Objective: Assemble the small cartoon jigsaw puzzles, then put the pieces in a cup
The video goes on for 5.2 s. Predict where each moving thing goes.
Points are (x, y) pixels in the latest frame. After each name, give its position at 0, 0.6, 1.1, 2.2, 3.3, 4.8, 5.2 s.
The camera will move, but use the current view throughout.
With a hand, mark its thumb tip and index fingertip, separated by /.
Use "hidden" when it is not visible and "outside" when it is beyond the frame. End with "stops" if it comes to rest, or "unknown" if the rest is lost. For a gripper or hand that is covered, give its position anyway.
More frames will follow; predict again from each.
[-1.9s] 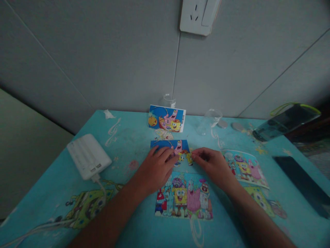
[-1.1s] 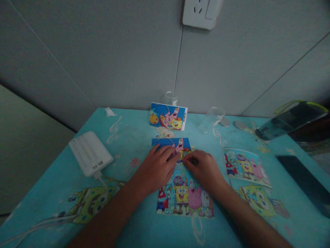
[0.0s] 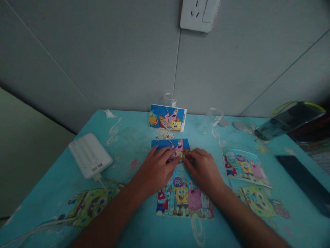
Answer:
small yellow jigsaw piece: (182, 156) (182, 155) (182, 156) (182, 157) (197, 154) (186, 158) (186, 158)
left hand: (173, 167)/(181, 160) (175, 166)/(182, 159) (175, 165)/(182, 159) (174, 166)/(183, 158) (174, 167)/(183, 159) (177, 170)/(184, 157) (179, 171)/(184, 157)
right hand: (186, 159)/(184, 156) (185, 155)/(183, 155) (186, 162)/(183, 161) (185, 167)/(180, 164) (201, 156)/(198, 152) (189, 160)/(184, 160) (190, 161)/(191, 161)

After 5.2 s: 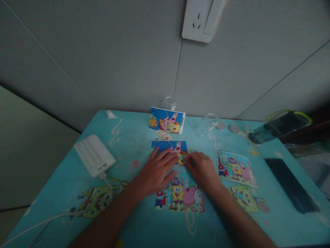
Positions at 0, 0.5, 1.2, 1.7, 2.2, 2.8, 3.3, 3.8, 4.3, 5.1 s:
light-blue cartoon group picture card: (236, 169) (236, 169) (236, 169) (236, 169) (236, 169) (236, 169) (236, 169) (236, 169) (236, 169) (235, 162)
small yellow jigsaw piece: (183, 159) (191, 157) (190, 159) (191, 158) (192, 159) (183, 155) hidden hidden hidden hidden
left hand: (176, 172)/(181, 159) (178, 177)/(184, 165) (178, 175)/(185, 165) (177, 176)/(185, 165) (176, 173)/(184, 165) (176, 173)/(185, 164) (173, 168)/(181, 163) (157, 153)/(161, 149) (149, 163)/(156, 155) (155, 167)/(163, 159)
right hand: (187, 162)/(187, 162) (193, 156)/(192, 157) (192, 161)/(191, 160) (194, 159)/(193, 158) (195, 162)/(194, 159) (186, 156)/(184, 157) (185, 162)/(182, 160) (180, 170)/(180, 168) (189, 167)/(183, 163) (246, 184)/(239, 171)

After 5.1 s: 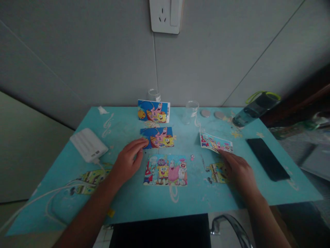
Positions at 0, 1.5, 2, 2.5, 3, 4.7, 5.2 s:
light-blue cartoon group picture card: (217, 143) (220, 145) (220, 145) (220, 145) (220, 145) (139, 164) (136, 162)
left hand: (141, 151)/(149, 144) (143, 152)/(150, 143) (152, 177)/(157, 163) (146, 182)/(150, 171) (146, 186)/(154, 180) (124, 166)/(124, 156) (122, 166)/(113, 150)
right hand: (225, 161)/(219, 151) (219, 172)/(221, 172) (162, 173)/(160, 169) (157, 172)/(156, 172) (158, 174)/(155, 173) (186, 168)/(184, 154) (194, 161)/(194, 154)

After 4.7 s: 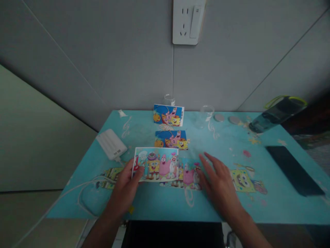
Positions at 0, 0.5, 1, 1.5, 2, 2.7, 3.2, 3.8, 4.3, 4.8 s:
light-blue cartoon group picture card: (156, 165) (153, 163) (154, 165) (154, 165) (154, 165) (154, 165) (154, 165) (154, 165) (153, 168) (151, 173)
light-blue cartoon group jigsaw puzzle: (180, 176) (180, 176) (180, 176) (180, 176) (180, 176) (180, 176) (180, 176) (180, 176) (182, 174) (202, 167)
small pink jigsaw piece: (207, 162) (207, 162) (203, 165) (187, 178) (186, 177) (185, 176) (188, 168) (187, 168) hidden hidden
left hand: (144, 165)/(143, 156) (141, 165)/(133, 150) (167, 185)/(174, 173) (185, 187)/(188, 176) (181, 180)/(185, 174) (178, 179)/(183, 173) (162, 186)/(166, 178) (162, 187)/(166, 179) (159, 189)/(165, 180) (153, 192)/(158, 179)
right hand: (202, 172)/(200, 157) (210, 166)/(209, 159) (204, 166)/(203, 167) (190, 178)/(186, 175) (189, 181)/(189, 175) (190, 181)/(187, 171) (190, 165)/(188, 164) (189, 166)/(188, 165) (187, 183)/(180, 172) (204, 178)/(197, 165)

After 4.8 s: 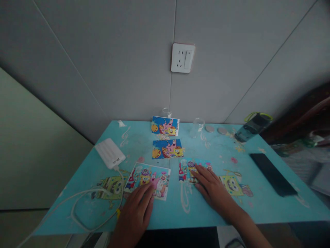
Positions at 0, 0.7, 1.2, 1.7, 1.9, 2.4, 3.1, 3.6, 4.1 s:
light-blue cartoon group picture card: (148, 180) (169, 184) (165, 188) (207, 134) (205, 135) (202, 134) (202, 138) (198, 138) (198, 139)
light-blue cartoon group jigsaw puzzle: (196, 172) (215, 157) stops
left hand: (150, 200)/(155, 186) (167, 169)/(172, 162) (166, 151)/(169, 145) (170, 152)/(174, 147) (199, 169)/(202, 160) (198, 173)/(201, 163) (176, 170)/(181, 162) (171, 170)/(176, 165) (171, 171)/(176, 167)
right hand: (198, 184)/(191, 171) (187, 183)/(183, 164) (174, 190)/(169, 167) (213, 130)/(208, 129) (210, 129)/(207, 126) (211, 129)/(212, 119) (216, 131)/(214, 124) (212, 131)/(213, 124) (220, 143)/(218, 141)

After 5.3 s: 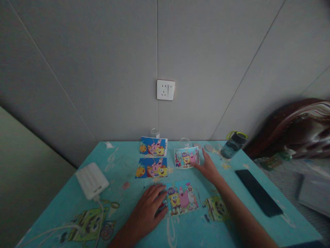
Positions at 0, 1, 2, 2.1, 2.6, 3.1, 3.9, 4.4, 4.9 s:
light-blue cartoon group picture card: (187, 158) (188, 170) (206, 144) (202, 146) (200, 159) (197, 162) (188, 171) (176, 180) (182, 180)
clear plastic cup: (185, 145) (185, 145) (186, 146) (188, 148) (192, 167) (194, 169) (184, 176) (177, 181) (181, 184)
left hand: (165, 208)/(170, 194) (186, 179)/(184, 175) (190, 152)/(184, 136) (189, 151)/(186, 139) (190, 175)/(194, 156) (197, 183)/(192, 160) (192, 184)/(185, 160) (181, 192)/(180, 179) (185, 192)/(186, 182)
right hand: (194, 163)/(202, 148) (188, 178)/(195, 155) (208, 140)/(212, 130) (206, 141)/(207, 132) (197, 150)/(195, 144) (194, 146)/(193, 140) (189, 169)/(186, 156) (183, 196)/(177, 184) (186, 181)/(181, 181)

